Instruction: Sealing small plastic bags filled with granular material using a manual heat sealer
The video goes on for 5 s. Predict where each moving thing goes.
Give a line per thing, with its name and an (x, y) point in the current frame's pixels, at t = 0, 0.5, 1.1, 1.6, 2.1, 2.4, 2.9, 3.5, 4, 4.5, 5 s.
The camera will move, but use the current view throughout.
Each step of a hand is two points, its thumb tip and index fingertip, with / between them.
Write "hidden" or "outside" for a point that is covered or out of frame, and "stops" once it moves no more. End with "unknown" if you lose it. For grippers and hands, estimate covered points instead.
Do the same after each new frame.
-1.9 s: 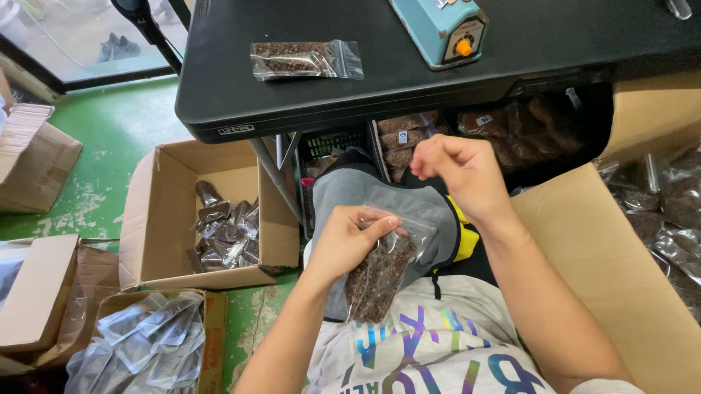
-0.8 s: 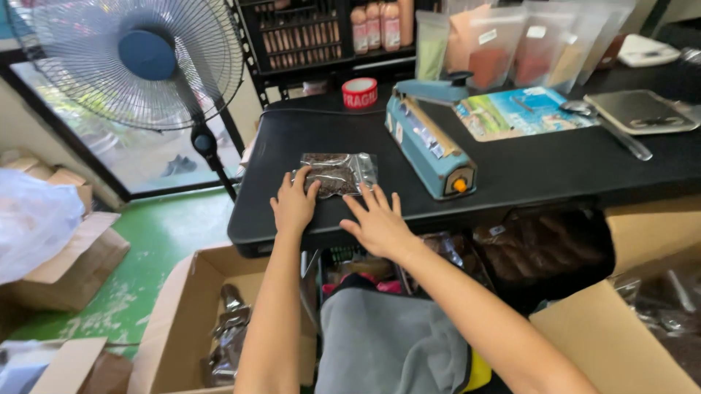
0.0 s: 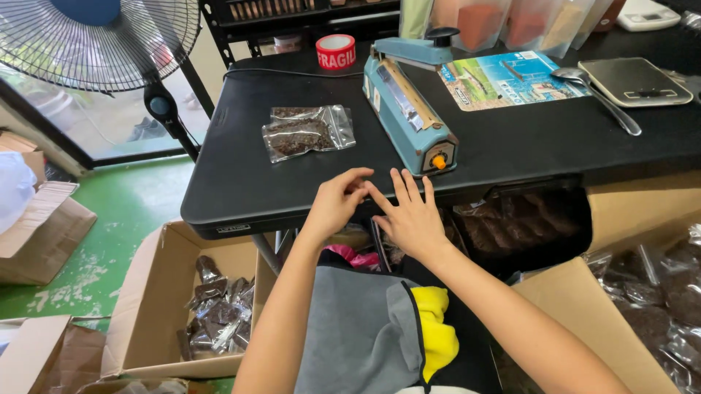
clear zip bag of brown granules: hidden hidden hidden hidden hidden hidden (689, 284) (350, 303) (317, 314) (327, 330) (343, 344)
clear zip bag of brown granules: hidden hidden hidden hidden hidden hidden outside (402, 328) (385, 378) stops
gray and yellow cloth: (372, 328) (372, 328) (372, 328) (372, 328) (372, 328) (372, 328) (372, 328) (372, 328) (372, 328) (375, 290) (397, 297)
left hand: (367, 193)/(373, 172) (490, 201)/(496, 198) outside/(634, 365) (667, 378)/(628, 366) (667, 380)/(629, 368) (664, 379)/(627, 367) (676, 293)/(653, 300) (361, 336)/(350, 268) (305, 368)/(323, 304) (313, 305)/(319, 295) (324, 308)/(329, 302)
right hand: (372, 218)/(367, 183) (563, 237)/(566, 200) outside outside outside outside outside (407, 339)/(412, 326) (398, 351)/(395, 338) (436, 250)/(432, 236) (454, 294)/(467, 267)

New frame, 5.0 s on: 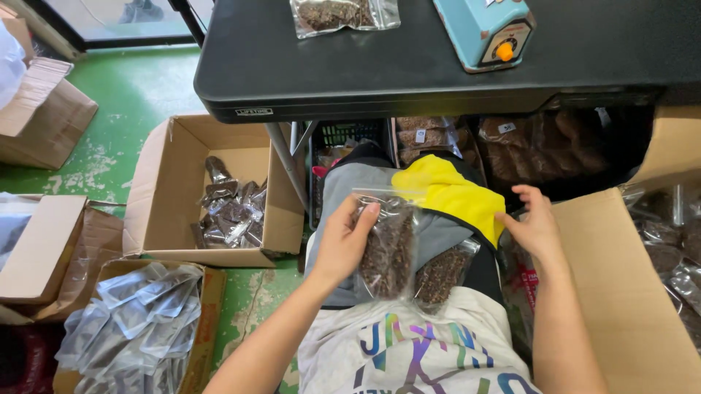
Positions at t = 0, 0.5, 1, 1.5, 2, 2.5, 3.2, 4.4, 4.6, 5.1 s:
clear zip bag of brown granules: (388, 247) (400, 252) (390, 277) (395, 278) (401, 266) (396, 260) (392, 253) (359, 233) (371, 229) (379, 233)
gray and yellow cloth: (429, 213) (436, 202) (427, 218) (399, 210) (410, 193) (414, 195) (411, 195) (430, 217) (437, 227) (429, 255)
left hand: (371, 211)/(375, 206) (396, 207)/(395, 196) (376, 233)/(379, 223) (388, 230)/(389, 229) (402, 210)/(390, 199) (398, 206)/(398, 211) (411, 201)/(409, 213) (380, 173)/(385, 186) (389, 169)/(397, 179) (388, 165)/(397, 178)
right hand: (496, 216)/(515, 189) (491, 171)/(485, 167) (493, 183)/(490, 187) (422, 199)/(414, 202) (402, 219)/(416, 205) (409, 213)/(426, 208) (413, 209)/(430, 207) (444, 229)/(455, 193) (443, 190)/(444, 164) (415, 221)/(417, 175)

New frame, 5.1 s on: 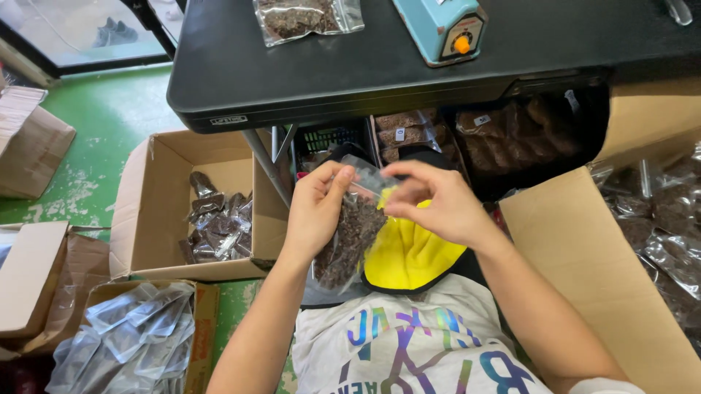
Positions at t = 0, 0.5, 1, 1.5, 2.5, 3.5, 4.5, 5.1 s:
clear zip bag of brown granules: (350, 230) (338, 221) (345, 235) (347, 237) (343, 241) (331, 217) (306, 59) (306, 59)
clear zip bag of brown granules: (374, 254) (374, 254) (374, 254) (374, 254) (374, 254) (374, 254) (371, 260) (343, 261)
gray and yellow cloth: (400, 246) (395, 231) (402, 206) (393, 222) (382, 216) (387, 199) (407, 204) (373, 213)
left hand: (352, 164)/(362, 176) (305, 178)/(311, 178) (335, 195)/(335, 187) (339, 196)/(338, 196) (340, 198)/(345, 195) (341, 173)/(340, 170) (364, 214)/(361, 217) (328, 222)/(331, 209)
right hand: (384, 215)/(381, 171) (378, 298)/(372, 264) (434, 131)/(436, 130) (339, 204)/(341, 181) (327, 187)/(332, 174) (406, 137)/(410, 135) (478, 135)/(466, 137) (388, 158)/(389, 156)

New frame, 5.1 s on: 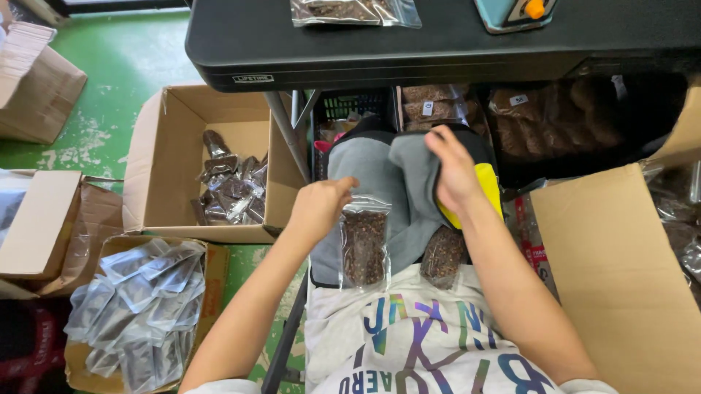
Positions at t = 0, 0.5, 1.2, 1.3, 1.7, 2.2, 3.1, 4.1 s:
clear zip bag of brown granules: (365, 244) (364, 248) (368, 246) (366, 246) (344, 231) (346, 232) (344, 188) (396, 212)
gray and yellow cloth: (403, 197) (408, 213) (407, 205) (407, 207) (400, 215) (398, 219) (402, 221) (425, 229)
left hand: (349, 200)/(354, 187) (351, 198)/(355, 196) (363, 200)/(366, 199) (361, 201)/(363, 199) (348, 190)/(351, 187) (351, 191)/(354, 189) (323, 129)/(324, 124) (391, 161)/(387, 142)
right hand: (423, 137)/(425, 135) (371, 178)/(373, 177) (368, 203)/(378, 187) (371, 201)/(386, 191) (369, 206)/(383, 200) (375, 220)/(391, 183) (425, 208)/(415, 161) (401, 162)/(401, 144)

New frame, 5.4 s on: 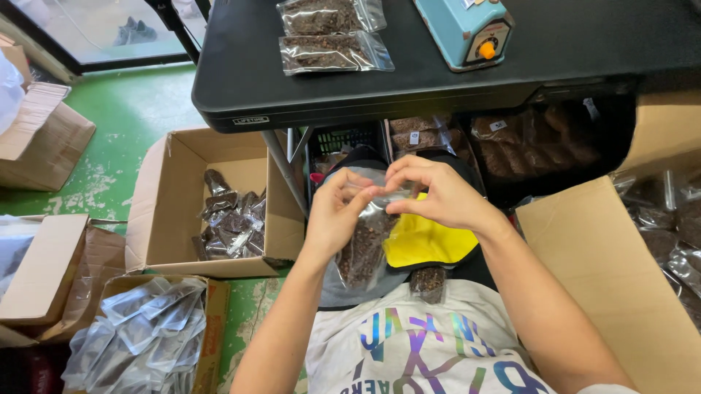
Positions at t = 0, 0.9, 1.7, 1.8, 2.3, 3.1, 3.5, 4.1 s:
clear zip bag of brown granules: (366, 235) (333, 196) (335, 50) stops
clear zip bag of brown granules: (428, 283) (428, 283) (428, 283) (428, 283) (450, 246) (370, 270) (376, 263) (376, 260)
gray and yellow cloth: (407, 243) (407, 243) (397, 236) (401, 227) (421, 214) (399, 222) (396, 222) (396, 212)
left hand: (378, 188)/(374, 183) (352, 152)/(349, 139) (417, 126)/(410, 103) (430, 175)/(423, 159) (441, 269)/(437, 263) (371, 239)/(359, 210) (351, 233)/(353, 210) (357, 222)/(356, 226)
right hand: (386, 209)/(389, 195) (373, 162)/(363, 161) (411, 220)/(410, 210) (456, 166)/(453, 167) (546, 139)/(508, 131) (386, 230)/(382, 211) (382, 230)/(372, 217) (377, 170)/(385, 181)

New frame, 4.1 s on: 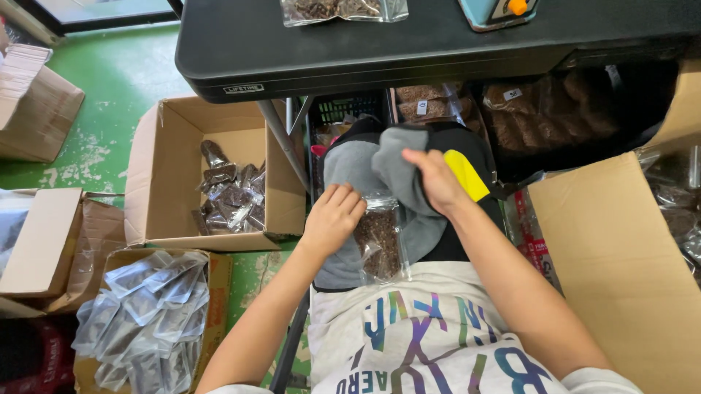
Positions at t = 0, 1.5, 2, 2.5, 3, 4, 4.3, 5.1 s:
clear zip bag of brown granules: (380, 241) (373, 248) (375, 254) (380, 256) (381, 253) (409, 221) (410, 213) outside
gray and yellow cloth: (403, 192) (391, 189) (389, 186) (389, 185) (389, 182) (455, 228) stops
left hand: (360, 201)/(360, 204) (369, 204)/(369, 203) (375, 206)/(366, 196) (383, 217)/(359, 190) (385, 215)/(357, 192) (397, 174)/(374, 135) (397, 175)/(379, 139) outside
right hand: (384, 144)/(392, 156) (378, 154)/(383, 159) (373, 210)/(370, 177) (369, 205)/(372, 167) (391, 150)/(395, 151) (503, 134)/(466, 123) (430, 168)/(421, 164) outside

